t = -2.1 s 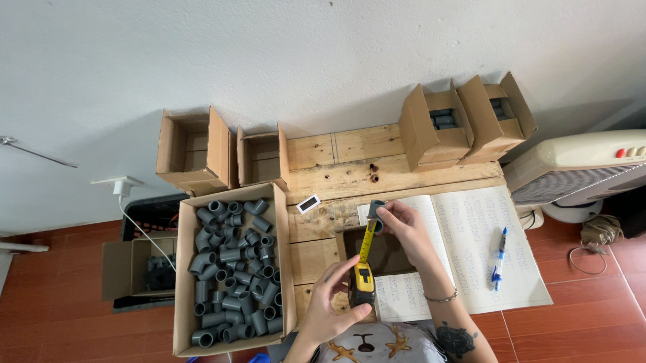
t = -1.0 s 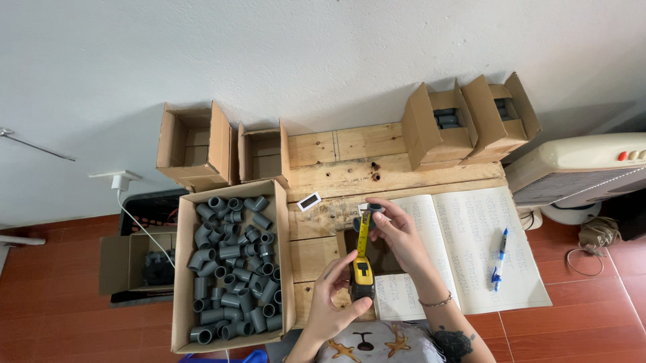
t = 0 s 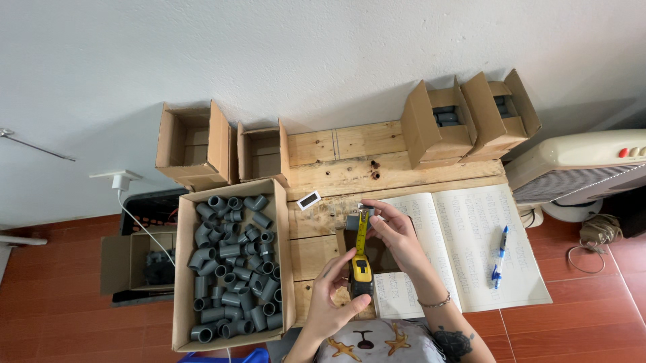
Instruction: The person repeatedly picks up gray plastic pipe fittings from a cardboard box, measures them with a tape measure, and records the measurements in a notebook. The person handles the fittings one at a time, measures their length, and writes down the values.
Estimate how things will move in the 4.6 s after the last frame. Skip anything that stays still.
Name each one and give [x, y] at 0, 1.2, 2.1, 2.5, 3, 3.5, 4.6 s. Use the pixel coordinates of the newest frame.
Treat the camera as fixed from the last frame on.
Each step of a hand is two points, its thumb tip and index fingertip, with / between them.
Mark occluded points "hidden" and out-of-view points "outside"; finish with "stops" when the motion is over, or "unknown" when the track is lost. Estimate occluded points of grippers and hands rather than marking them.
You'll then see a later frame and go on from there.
right hand: [372, 218]/[362, 203] [369, 225]/[370, 211] [365, 231]/[369, 217] [366, 230]/[369, 217] [366, 231]/[368, 217] [375, 222]/[371, 213] [385, 213]/[367, 209]

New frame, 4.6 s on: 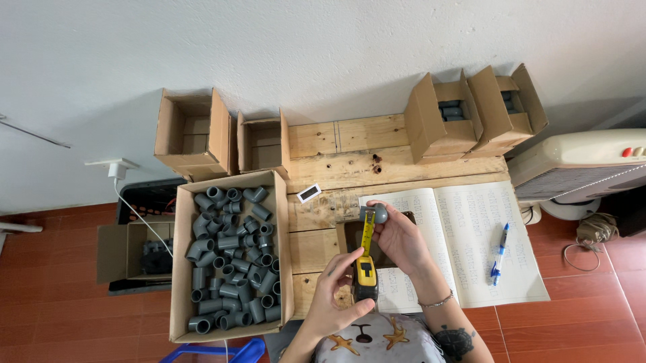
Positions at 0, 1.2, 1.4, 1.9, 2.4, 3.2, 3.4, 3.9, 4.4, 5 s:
yellow and black tape measure: [365, 275] [367, 275] [367, 274] [368, 275] [368, 275] [316, 251] stops
gray plastic elbow fitting: [376, 214] [368, 212] [368, 212] [368, 212] [367, 212] [368, 222] [364, 229] [362, 236] [356, 234] [352, 232]
left hand: [373, 298]/[365, 250] [373, 295]/[365, 249] [373, 295]/[365, 249] [374, 295]/[366, 249] [374, 295]/[366, 248] [328, 259]/[305, 228] [333, 266]/[317, 233] [353, 266]/[344, 251] [361, 274]/[347, 271] [358, 277]/[350, 268]
right hand: [388, 208]/[369, 204] [378, 219]/[376, 212] [378, 219]/[377, 214] [378, 219]/[376, 214] [378, 218]/[375, 214] [381, 221]/[368, 205] [370, 234]/[363, 221] [359, 244]/[360, 226] [354, 237]/[358, 235] [350, 236]/[354, 232]

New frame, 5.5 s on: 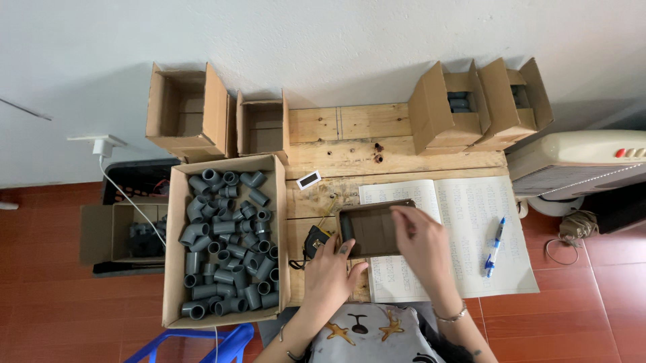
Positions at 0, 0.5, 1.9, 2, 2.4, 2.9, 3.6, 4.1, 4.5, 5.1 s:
blue and white pen: [495, 247] [503, 232] [567, 274] [574, 279] [493, 246] [482, 242] stops
left hand: [366, 263]/[350, 242] [364, 254]/[351, 231] [366, 256]/[357, 235] [366, 256]/[356, 235] [365, 256]/[356, 235] [364, 256]/[356, 235] [317, 296]/[319, 282] [231, 326]/[228, 330] outside outside
right hand: [396, 218]/[392, 208] [498, 237]/[502, 226] [542, 262]/[537, 262] [547, 262]/[543, 264] [503, 235]/[498, 226] [504, 234]/[495, 222] [421, 211]/[412, 206] [415, 207]/[403, 203] stops

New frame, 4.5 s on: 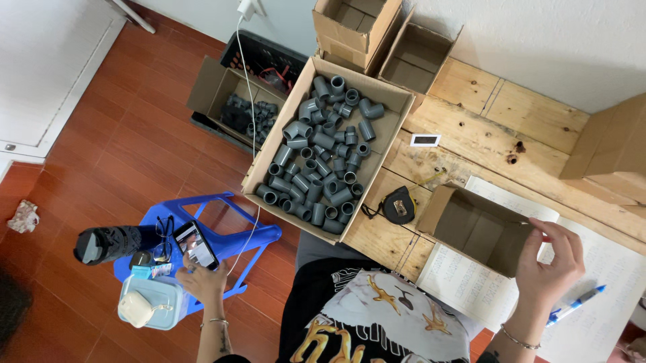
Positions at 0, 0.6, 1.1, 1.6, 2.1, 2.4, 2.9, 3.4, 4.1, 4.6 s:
yellow and black tape measure: [398, 206] [398, 206] [398, 206] [398, 206] [398, 206] [398, 206] [398, 206] [398, 206] [405, 206] [420, 207]
gray plastic elbow fitting: [268, 195] [268, 195] [268, 195] [268, 195] hidden hidden hidden [370, 186] [521, 205] [514, 205]
left hand: [224, 261]/[184, 256] [222, 265]/[193, 246] [223, 264]/[197, 243] [216, 201]/[210, 192] [289, 194]/[286, 193] [286, 194]/[286, 190] [298, 196]/[296, 195] [367, 197]/[362, 194] [412, 233]/[418, 202] [435, 227]/[435, 191]
right hand: [542, 230]/[532, 220] [542, 232]/[532, 221] [541, 232]/[530, 221] [545, 233]/[537, 222] [552, 238]/[545, 229] [557, 241]/[549, 232] [550, 237]/[543, 227] [487, 231]/[488, 222] [505, 206]/[527, 192] [501, 210]/[516, 193]

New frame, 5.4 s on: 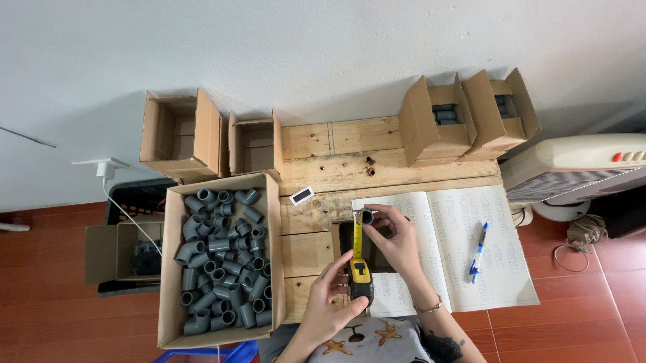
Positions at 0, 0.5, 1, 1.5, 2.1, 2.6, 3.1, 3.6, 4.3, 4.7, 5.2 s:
yellow and black tape measure: [360, 278] [363, 277] [362, 278] [362, 277] [361, 278] [353, 288] [349, 288] [341, 290] [315, 295] [319, 286] [347, 276]
gray plastic elbow fitting: [365, 217] [366, 217] [365, 217] [365, 217] [364, 218] [365, 218] [353, 218] [312, 219] [317, 202] [342, 202] [363, 218]
left hand: [367, 296]/[354, 252] [369, 297]/[355, 252] [368, 297]/[355, 252] [368, 296]/[355, 251] [366, 297]/[354, 252] [357, 312]/[345, 259] [352, 311]/[341, 259] [343, 311]/[335, 260] [321, 314]/[306, 272] [322, 307]/[313, 265] [350, 296]/[344, 250]
right hand: [364, 225]/[366, 208] [366, 227]/[365, 209] [365, 228]/[364, 209] [365, 227]/[364, 208] [364, 228]/[363, 209] [366, 228]/[368, 210] [361, 225]/[358, 211] [364, 220]/[358, 220] [314, 222]/[324, 200] [337, 210]/[321, 195] [358, 228]/[364, 212]

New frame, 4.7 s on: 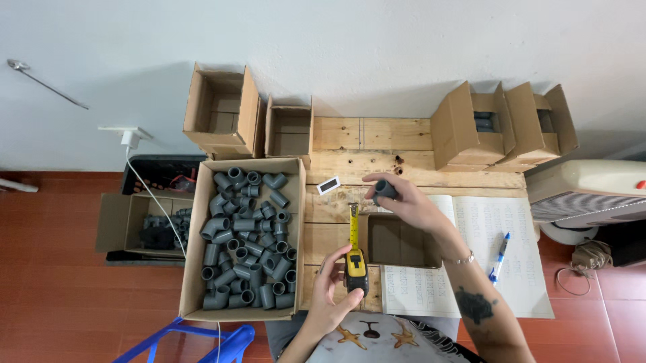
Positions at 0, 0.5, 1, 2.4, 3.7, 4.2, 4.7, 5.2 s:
yellow and black tape measure: [355, 269] [387, 261] [394, 263] [394, 265] [399, 270] [399, 270] [401, 275] [402, 274]
gray plastic elbow fitting: [384, 191] [401, 209] [400, 205] [401, 208] [403, 204] [403, 203] stops
left hand: [362, 289]/[352, 248] [392, 281]/[385, 236] [401, 281]/[390, 237] [401, 284]/[389, 237] [407, 287]/[395, 242] [407, 288]/[395, 241] [408, 293]/[399, 246] [410, 291]/[400, 246]
right hand: [377, 198]/[363, 181] [396, 218]/[403, 203] [402, 212]/[398, 194] [404, 214]/[397, 198] [408, 210]/[397, 204] [408, 210]/[397, 204] [413, 205]/[407, 210] [414, 205]/[410, 212]

